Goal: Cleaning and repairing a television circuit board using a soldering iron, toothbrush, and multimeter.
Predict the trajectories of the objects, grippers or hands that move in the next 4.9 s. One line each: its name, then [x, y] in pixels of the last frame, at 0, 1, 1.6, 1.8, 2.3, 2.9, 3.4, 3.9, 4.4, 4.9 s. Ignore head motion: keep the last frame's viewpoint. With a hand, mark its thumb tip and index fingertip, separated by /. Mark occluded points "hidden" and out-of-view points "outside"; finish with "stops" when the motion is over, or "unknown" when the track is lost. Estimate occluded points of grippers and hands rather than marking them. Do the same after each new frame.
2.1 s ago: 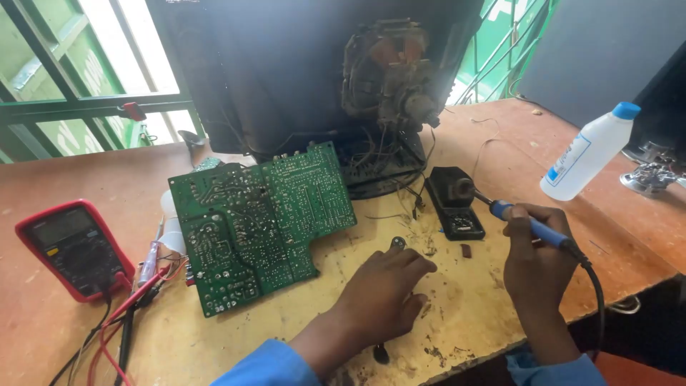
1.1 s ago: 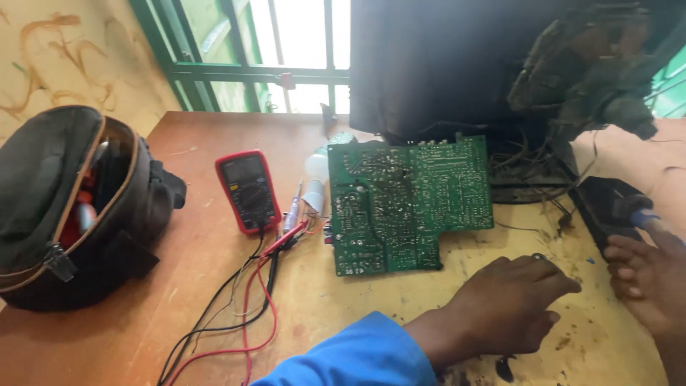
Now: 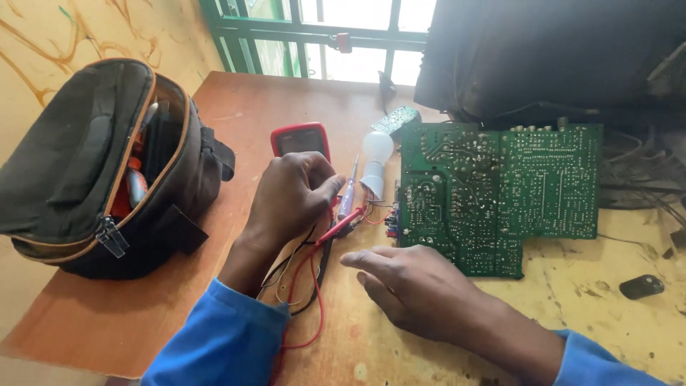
red multimeter probe: [341, 225] [334, 200] [320, 152] [323, 139] [424, 177] [432, 217] [433, 220] stops
black multimeter probe: [325, 257] [325, 248] [332, 251] [371, 235] [544, 169] [516, 222] [519, 227] stops
left hand: [340, 179]/[334, 190] [336, 213]/[331, 207] [315, 155]/[326, 140] [315, 143]/[335, 145] [447, 196]/[431, 171] [443, 223]/[444, 203] [448, 223]/[451, 206] [450, 225]/[449, 211] stops
right hand: [362, 279]/[343, 262] [342, 273]/[314, 255] [336, 274]/[319, 262] [346, 256]/[349, 258] [567, 186]/[548, 152] [499, 221]/[499, 200] [496, 223]/[496, 199] [493, 222]/[494, 201] stops

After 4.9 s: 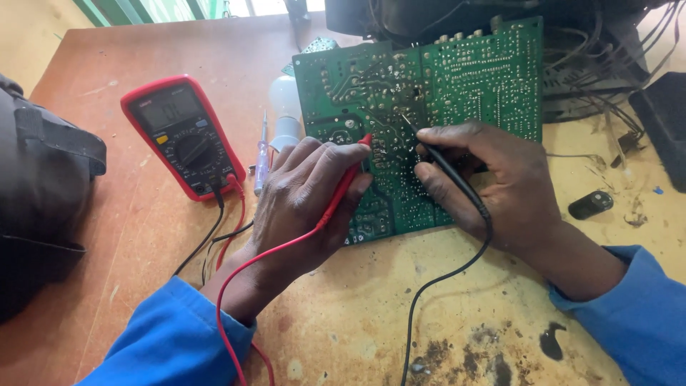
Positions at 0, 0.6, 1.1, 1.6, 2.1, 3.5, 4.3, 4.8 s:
green TV circuit board: [420, 120] [420, 120] [420, 120] [420, 120] [420, 120] [421, 138] [420, 134] [428, 139]
red multimeter probe: [346, 180] [344, 169] [346, 174] [330, 168] [301, 145] [260, 131] [276, 131] [283, 136]
black multimeter probe: [448, 167] [484, 126] [551, 87] [566, 75] [558, 79] [596, 72] [450, 183] [453, 186]
left hand: [366, 176]/[363, 162] [357, 167]/[360, 145] [358, 169]/[363, 146] [346, 163]/[349, 136] [318, 143]/[316, 112] [300, 129]/[281, 93] [337, 152]/[289, 92] [343, 155]/[295, 95]
right hand: [419, 170]/[420, 136] [461, 125]/[467, 102] [519, 76]/[541, 64] [540, 65]/[551, 55] [540, 68]/[540, 62] [564, 47]/[564, 40] [435, 191]/[414, 172] [441, 184]/[425, 171]

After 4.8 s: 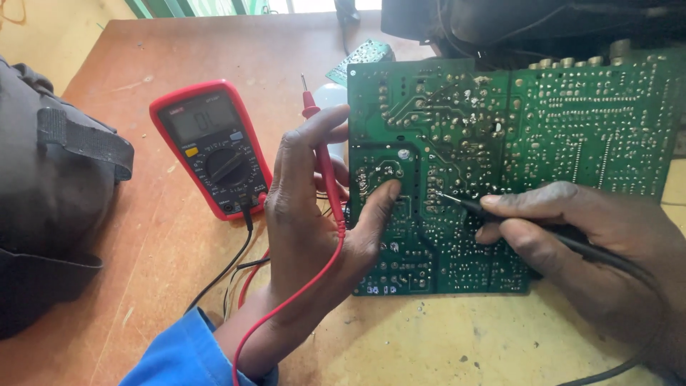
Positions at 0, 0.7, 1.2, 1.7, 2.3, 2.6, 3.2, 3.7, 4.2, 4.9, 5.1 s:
black multimeter probe: [525, 227] [525, 233] [527, 235] [514, 223] [524, 241] [534, 254] [574, 285] [579, 214] [592, 213] [560, 268] [558, 272]
left hand: [393, 185]/[343, 113] [394, 186]/[347, 119] [394, 186]/[351, 120] [394, 186]/[351, 120] [394, 186]/[351, 122] stops
right hand: [511, 224]/[485, 204] [505, 233]/[478, 208] [507, 234]/[483, 212] [496, 235]/[479, 201] [504, 239]/[479, 224] [508, 246]/[486, 234] [513, 290]/[504, 295] [549, 218]/[531, 200] [563, 210]/[549, 203] [514, 268]/[503, 269] [508, 275]/[504, 280]

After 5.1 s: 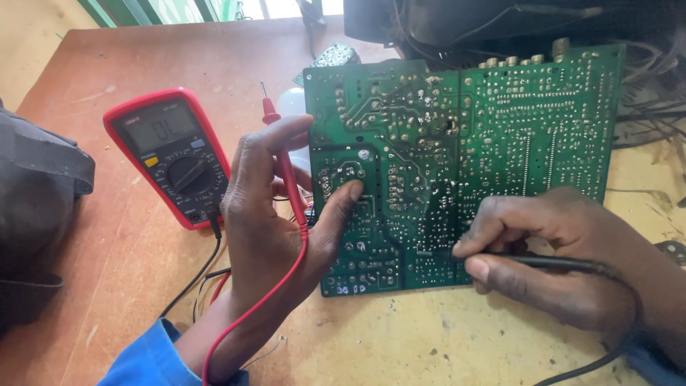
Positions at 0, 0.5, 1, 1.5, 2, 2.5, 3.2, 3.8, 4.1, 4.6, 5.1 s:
green TV circuit board: [458, 169] [458, 169] [458, 168] [458, 168] [449, 160] [448, 165] [444, 167] [445, 172] [460, 150] [464, 139] [462, 185]
red multimeter probe: [285, 166] [285, 165] [286, 167] [285, 168] [283, 167] [279, 166] [273, 167] [281, 176] [255, 177] [253, 219] [328, 255]
black multimeter probe: [514, 259] [512, 277] [497, 223] [504, 218] [526, 209] [563, 215] outside [641, 137] outside [668, 158] [655, 157]
left hand: [357, 186]/[309, 126] [357, 186]/[308, 126] [355, 187]/[307, 125] [355, 187]/[310, 127] [353, 182]/[305, 125] [352, 181]/[303, 127] [340, 175]/[294, 123] [319, 169]/[307, 126] [309, 171]/[285, 128] [301, 191]/[282, 197] [348, 253]/[341, 277]
right hand: [469, 265]/[467, 271] [463, 288]/[467, 295] [486, 225]/[462, 210] [492, 217]/[467, 205] [508, 208]/[486, 208] [518, 218]/[511, 228] [665, 84]/[624, 72] [586, 143]/[573, 120] [616, 149]/[619, 113] [594, 169]/[593, 135] [595, 179]/[581, 140]

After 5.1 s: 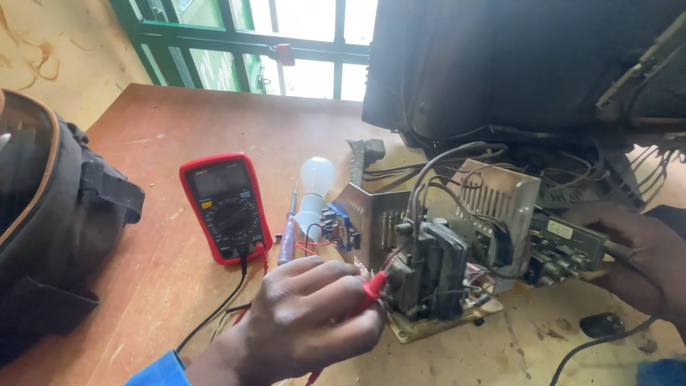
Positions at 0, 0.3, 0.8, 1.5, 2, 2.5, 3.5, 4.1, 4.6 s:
green TV circuit board: [461, 252] [469, 249] [466, 252] [473, 287] [473, 264] [540, 271] [429, 262] stops
red multimeter probe: [362, 297] [385, 305] [381, 307] [430, 381] [401, 345] [304, 270] [357, 233] [298, 320] [298, 320]
black multimeter probe: [611, 249] [619, 246] [617, 246] [593, 240] [634, 220] [613, 228] [545, 251] [304, 301] [304, 301]
black tool bag with orange trim: [54, 220] [54, 220] [54, 220] [54, 220] [54, 220] [54, 220] [54, 220] [54, 220] outside
left hand: [379, 297]/[370, 316] [387, 295]/[379, 326] [387, 301]/[370, 330] [391, 358]/[418, 367] [414, 334]/[400, 346] [383, 291]/[357, 238] [363, 246]/[385, 201] [217, 266]/[226, 222] outside
right hand: [566, 261]/[555, 226] [545, 261]/[538, 224] [568, 272]/[561, 223] [560, 278]/[561, 226] [600, 233]/[595, 223] unknown

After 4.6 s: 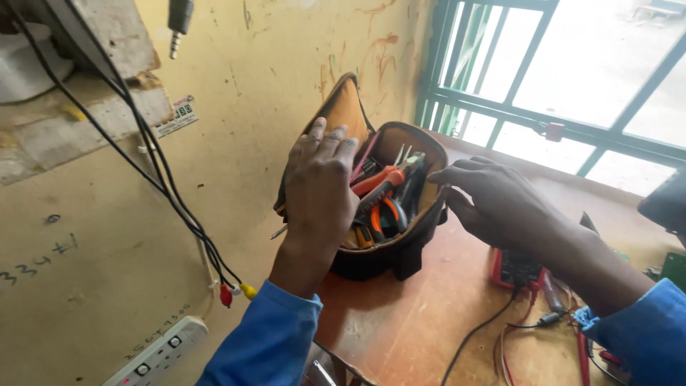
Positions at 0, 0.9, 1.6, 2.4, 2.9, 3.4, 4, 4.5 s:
black tool bag with orange trim: [370, 198] [359, 199] [370, 211] [379, 219] stops
pink toothbrush: [364, 158] [313, 151] outside outside outside outside outside outside
left hand: [368, 174]/[356, 140] [304, 164]/[305, 159] outside outside outside outside outside outside
right hand: [447, 194]/[430, 183] [404, 209]/[396, 179] outside outside outside outside outside outside

